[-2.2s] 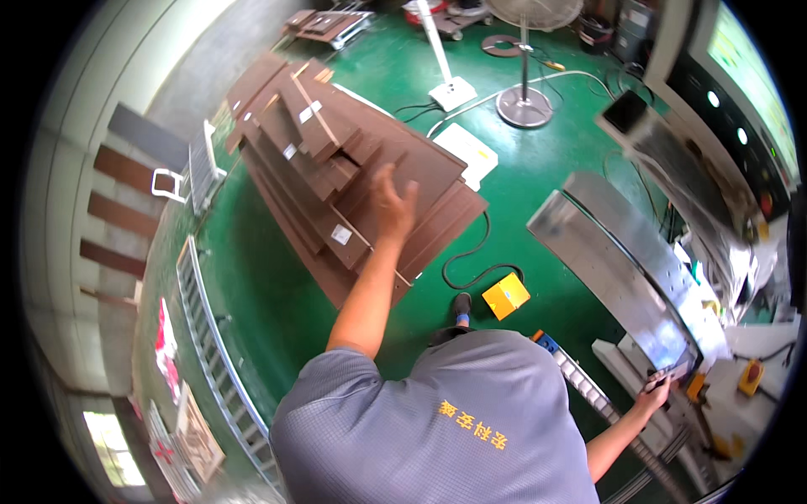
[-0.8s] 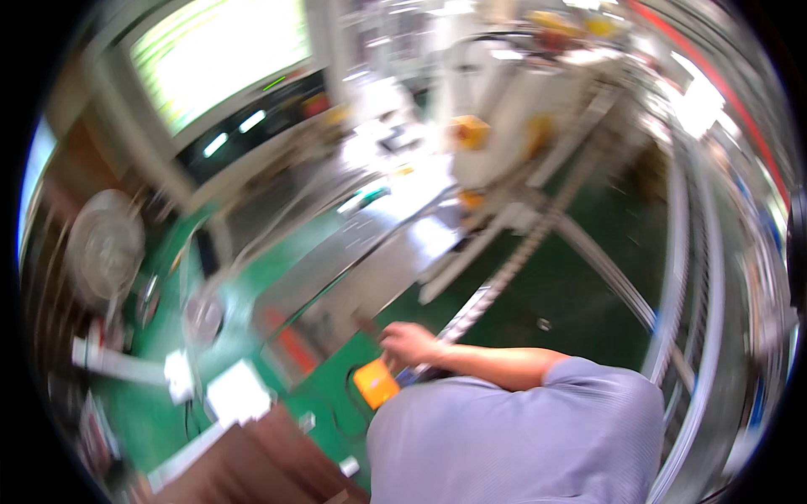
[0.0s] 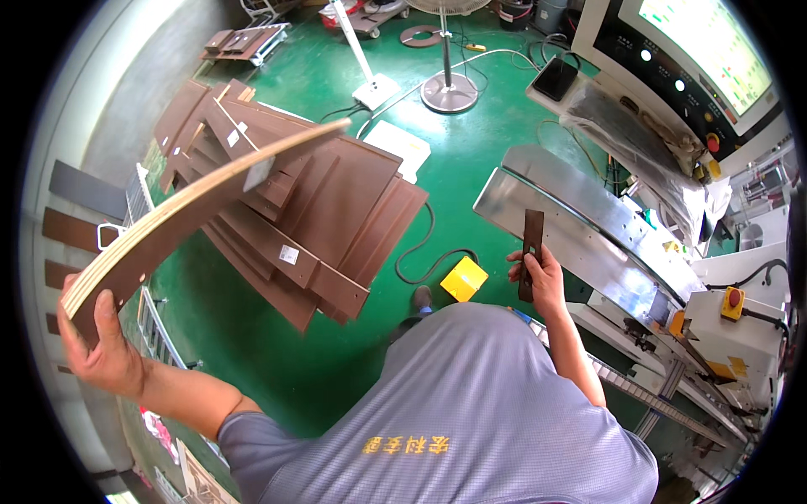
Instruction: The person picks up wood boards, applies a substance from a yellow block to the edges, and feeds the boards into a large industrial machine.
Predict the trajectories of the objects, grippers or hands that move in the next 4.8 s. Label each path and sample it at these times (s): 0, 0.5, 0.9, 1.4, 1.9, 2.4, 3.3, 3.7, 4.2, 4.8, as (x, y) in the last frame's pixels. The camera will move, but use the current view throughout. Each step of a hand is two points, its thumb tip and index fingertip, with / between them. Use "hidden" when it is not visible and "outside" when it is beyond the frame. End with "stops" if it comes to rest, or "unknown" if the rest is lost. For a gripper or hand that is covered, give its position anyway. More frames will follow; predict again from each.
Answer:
flat dark metal scraper blade: (531, 255) (522, 252) (494, 336) (542, 330) (561, 312) (557, 311) (637, 329) (639, 404) (562, 456) (591, 460)
narrow brown board: (195, 202) (413, 397) outside (675, 500) (688, 457) (687, 450) (530, 289) (501, 257) (547, 304) outside
left hand: (98, 291)/(75, 277) (338, 343)/(245, 346) (498, 357)/(469, 384) (542, 344)/(538, 361) (553, 321)/(561, 331) (562, 325)/(568, 335) (363, 209)/(383, 198) (336, 157)/(370, 132) (437, 128)/(490, 121) (609, 470)/(632, 440)
right hand: (529, 253)/(522, 239) (508, 267)/(502, 203) (481, 332)/(472, 313) (520, 345)/(530, 297) (540, 325)/(563, 279) (540, 327)/(551, 278) (679, 350)/(663, 286) (674, 421)/(677, 388) (584, 480)/(599, 458) (581, 457)/(615, 443)

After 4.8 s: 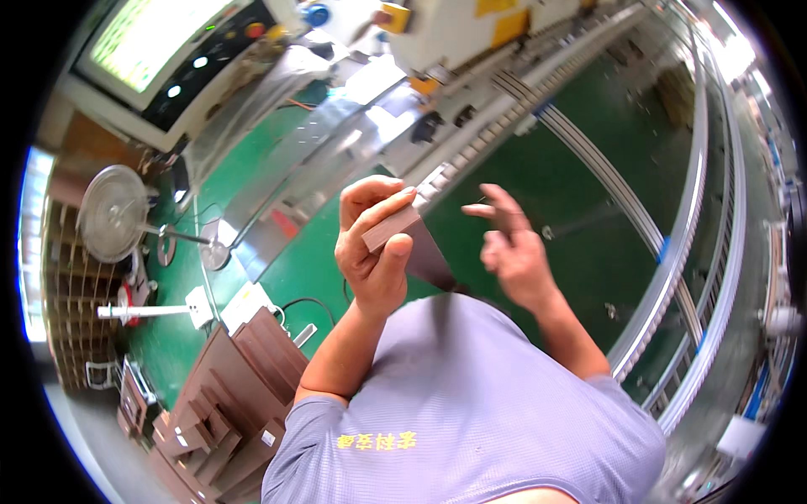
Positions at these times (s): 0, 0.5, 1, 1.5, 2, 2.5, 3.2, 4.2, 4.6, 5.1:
flat dark metal scraper blade: (503, 224) (487, 253) (467, 277) (448, 269) (485, 267) (482, 316) (456, 318) (343, 333) (521, 267) (355, 224)
narrow brown board: (422, 256) (468, 258) (441, 280) (428, 277) (473, 298) (455, 310) (428, 315) (278, 355) (284, 301) (294, 220)
left hand: (409, 242)/(404, 195) (484, 258)/(457, 240) (461, 278)/(434, 262) (442, 268)/(405, 248) (473, 324)/(482, 268) (472, 315)/(448, 293) (448, 315)/(423, 302) (279, 349)/(252, 338) (134, 345)/(140, 330) (204, 318)/(214, 312)
right hand: (494, 238)/(488, 191) (481, 265)/(468, 218) (468, 287)/(447, 242) (427, 306)/(447, 243) (460, 310)/(455, 248) (470, 316)/(475, 275) (453, 327)/(439, 278) (358, 350)/(326, 293) (498, 258)/(527, 214) (339, 223)/(354, 191)

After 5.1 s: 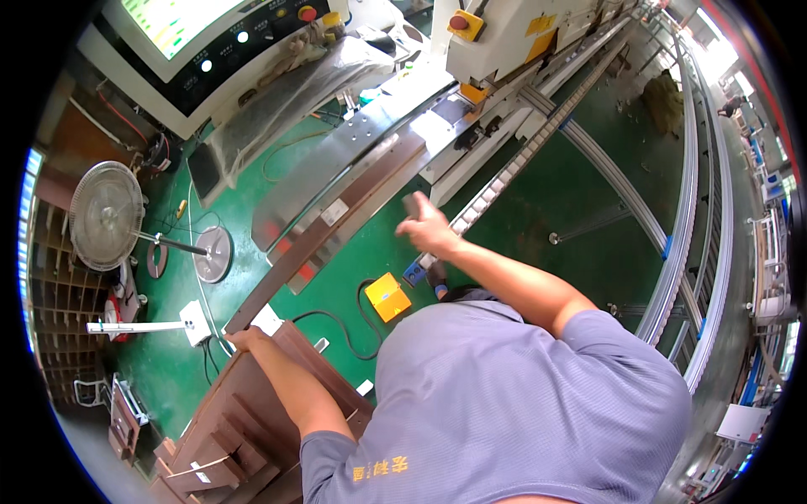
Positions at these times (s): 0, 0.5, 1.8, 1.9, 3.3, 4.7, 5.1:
flat dark metal scraper blade: (419, 227) (401, 175) (423, 139) (417, 147) (335, 351) outside outside
narrow brown board: (325, 224) (371, 167) hidden hidden hidden hidden hidden
narrow brown board: hidden hidden (252, 503) outside outside outside outside
left hand: (221, 332)/(232, 324) (280, 259)/(278, 264) (271, 465)/(269, 479) (271, 468)/(272, 482) outside outside outside
right hand: (405, 225)/(415, 193) (392, 159)/(422, 140) (407, 129)/(409, 137) (398, 136)/(400, 144) (325, 370)/(306, 372) outside outside

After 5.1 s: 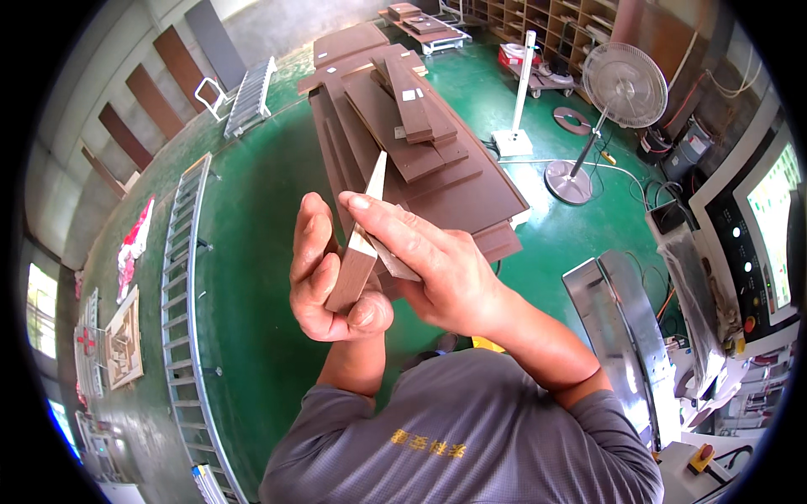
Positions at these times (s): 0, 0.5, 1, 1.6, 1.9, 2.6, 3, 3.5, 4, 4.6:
flat dark metal scraper blade: (388, 256) (405, 264) (549, 267) (642, 419) (610, 493) outside (542, 496) (567, 487) (571, 482) (577, 480)
narrow brown board: (364, 233) (386, 232) (454, 229) (551, 242) (609, 281) (639, 449) outside (628, 497) (623, 491) (658, 476)
left hand: (362, 325)/(320, 251) (386, 333)/(362, 271) (388, 252)/(374, 202) (414, 161)/(452, 156) (488, 137)/(522, 141) (677, 351)/(689, 352) (602, 483)/(606, 479) (588, 479)/(605, 472) (583, 480)/(597, 469) (644, 446)/(651, 432)
right hand: (395, 269)/(358, 204) (425, 285)/(370, 221) (470, 301)/(524, 227) (689, 434)/(694, 400) outside/(654, 497) outside (544, 494)/(583, 502) (554, 484)/(600, 483) (556, 485)/(593, 476) (557, 461)/(602, 479)

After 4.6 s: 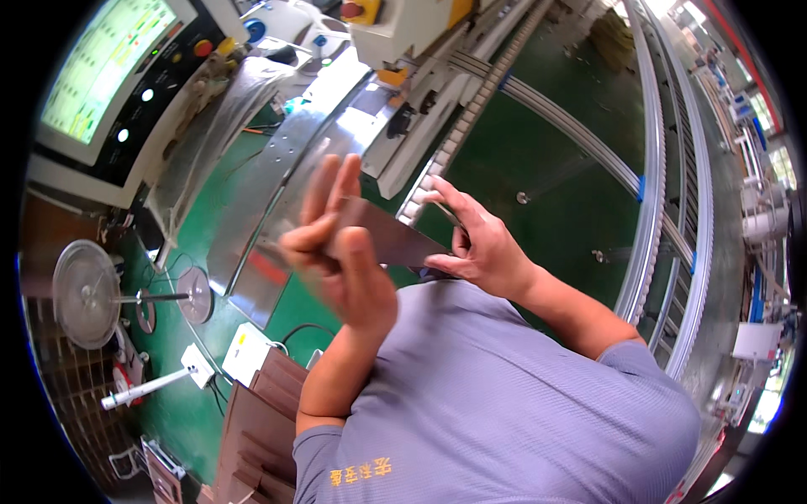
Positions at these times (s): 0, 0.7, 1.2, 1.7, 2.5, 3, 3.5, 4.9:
flat dark metal scraper blade: (451, 217) (473, 247) (321, 253) (346, 212) (328, 215) (318, 221) (352, 162) (341, 169)
narrow brown board: (385, 239) (356, 256) (323, 293) (279, 263) (287, 205) (286, 201) (300, 179) hidden
left hand: (353, 237)/(330, 221) (221, 248)/(214, 224) (171, 386)/(180, 367) (226, 393)/(235, 388) (224, 338)/(230, 338) (225, 320)/(237, 335) (258, 271)/(253, 281) (336, 456)/(352, 483)
right hand: (439, 263)/(435, 183) (472, 292)/(445, 248) (348, 278)/(315, 251) (337, 231)/(336, 189) (310, 209)/(329, 172) (295, 212)/(319, 178) (333, 149)/(356, 124) (311, 161)/(311, 166)

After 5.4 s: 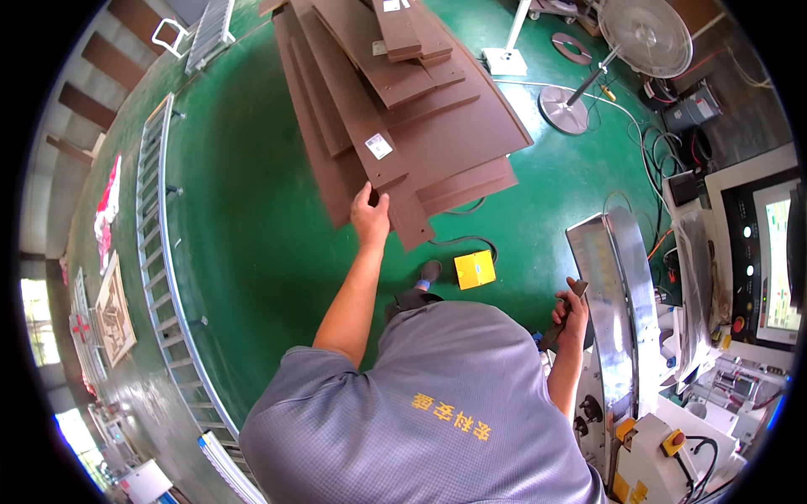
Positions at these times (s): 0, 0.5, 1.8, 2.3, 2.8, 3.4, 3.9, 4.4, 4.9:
flat dark metal scraper blade: (564, 315) (552, 304) (525, 308) (564, 454) (587, 462) (650, 396) (579, 419) (542, 354) (553, 359)
wider long brown board: (343, 88) (343, 89) (360, 162) (474, 428) (486, 412) (570, 362) (423, 190) outside outside
left hand: (386, 195)/(367, 182) (409, 166)/(369, 151) (419, 301)/(418, 276) outside outside (403, 231)/(375, 195) (317, 52)/(341, 47) unknown
right hand: (571, 291)/(570, 280) (553, 284)/(552, 271) (520, 290)/(513, 279) (526, 418)/(606, 500) (556, 438)/(628, 497) (645, 401)/(657, 363) (602, 424)/(612, 397) (557, 336)/(563, 320) (566, 342)/(574, 326)

